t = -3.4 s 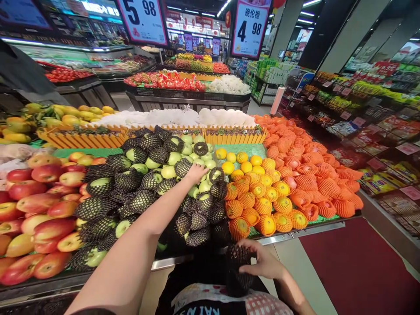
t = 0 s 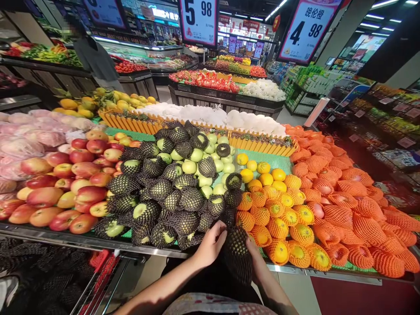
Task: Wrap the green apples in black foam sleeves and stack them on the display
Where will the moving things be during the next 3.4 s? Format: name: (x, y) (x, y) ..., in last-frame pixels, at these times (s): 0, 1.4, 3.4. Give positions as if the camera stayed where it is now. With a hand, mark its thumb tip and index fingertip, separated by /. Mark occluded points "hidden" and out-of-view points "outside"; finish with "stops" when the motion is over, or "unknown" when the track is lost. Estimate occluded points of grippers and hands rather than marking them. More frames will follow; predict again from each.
green apple: hidden (200, 225) (140, 211)
black foam sleeve: (237, 252) (200, 226) (141, 215)
left hand: (227, 229)/(224, 236) (205, 234)/(195, 214) (76, 275)/(57, 292)
right hand: (246, 237)/(239, 231) (218, 235)/(219, 223) (129, 243)/(128, 241)

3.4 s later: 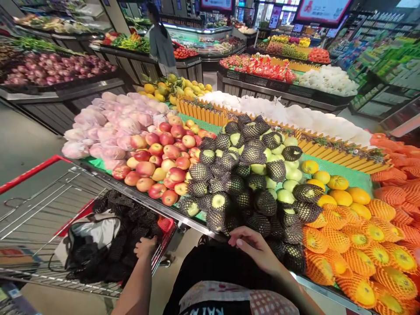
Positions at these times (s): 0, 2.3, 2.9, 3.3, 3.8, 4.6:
black foam sleeve: (147, 234) hidden (191, 238) (230, 245) hidden hidden
right hand: (236, 240)/(230, 236) (191, 211)/(191, 210) (201, 259)/(202, 248) (249, 252)/(239, 243) unknown

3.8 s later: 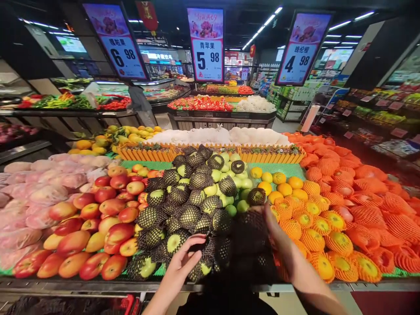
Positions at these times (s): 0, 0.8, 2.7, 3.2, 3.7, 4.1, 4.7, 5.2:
black foam sleeve: hidden hidden (215, 243) (211, 267) (204, 264) (206, 250) (209, 264) (204, 239)
green apple: hidden (236, 181) (194, 264) (196, 235) (209, 235) (208, 236) (211, 266) (205, 237)
left hand: (200, 250)/(205, 243) (179, 268)/(179, 262) (175, 264)/(196, 261) (187, 246)/(205, 241) (190, 230)/(206, 222) (204, 255)/(211, 225) (200, 262)/(210, 243) (193, 230)/(203, 230)

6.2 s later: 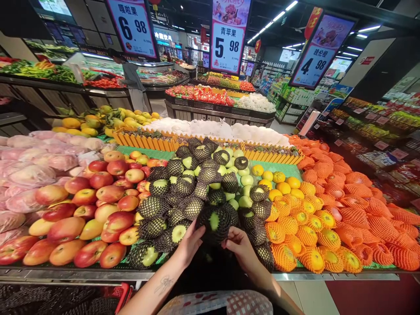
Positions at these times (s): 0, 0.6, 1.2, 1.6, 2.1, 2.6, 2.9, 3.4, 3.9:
black foam sleeve: (214, 225) (215, 226) (220, 240) (219, 237) (225, 238) (227, 231) (217, 244) (219, 234) (217, 241)
green apple: (214, 223) (217, 226) (223, 242) (223, 240) (229, 239) (231, 232) (220, 248) (218, 241) (217, 247)
left hand: (204, 224)/(207, 215) (209, 227)/(210, 216) (216, 238)/(216, 223) (216, 232)/(217, 219) (215, 221)/(213, 228) (214, 230)/(209, 234) (209, 223)/(207, 225) (219, 245)/(216, 221) (216, 255)/(215, 226)
right hand: (226, 241)/(227, 240) (222, 244)/(225, 239) (233, 225)/(235, 228) (233, 228)/(223, 221) (234, 236)/(228, 224) (235, 234)/(230, 224) (226, 250)/(221, 229) (228, 239)/(229, 223) (231, 227)/(227, 228)

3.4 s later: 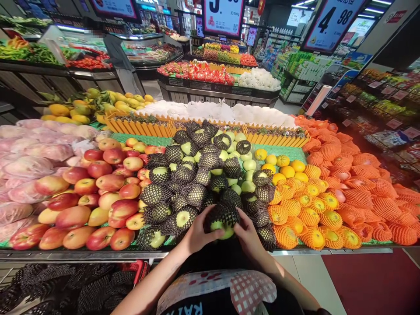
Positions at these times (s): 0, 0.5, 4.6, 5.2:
black foam sleeve: hidden hidden (106, 287) (148, 288)
left hand: (223, 230)/(219, 206) (220, 238)/(218, 211) (102, 279)/(118, 262) (137, 275)/(157, 261)
right hand: (231, 224)/(232, 208) (234, 212)/(231, 213) outside/(127, 253) (158, 301)/(160, 270)

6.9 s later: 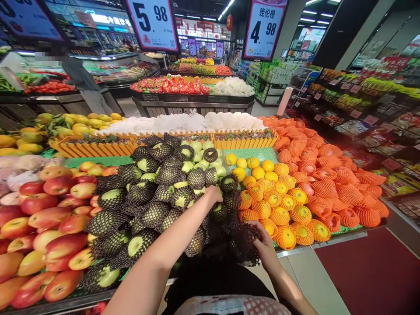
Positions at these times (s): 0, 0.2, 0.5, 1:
black foam sleeve: (245, 242) (238, 206) (226, 185) (225, 188)
green apple: (216, 194) (216, 194) (213, 194) (208, 187)
left hand: (222, 199)/(220, 195) (223, 198)/(220, 195) (223, 204)/(219, 189) (211, 199)/(207, 182)
right hand: (247, 234)/(246, 225) (243, 208)/(241, 194) (226, 190)/(228, 175) (225, 197)/(224, 180)

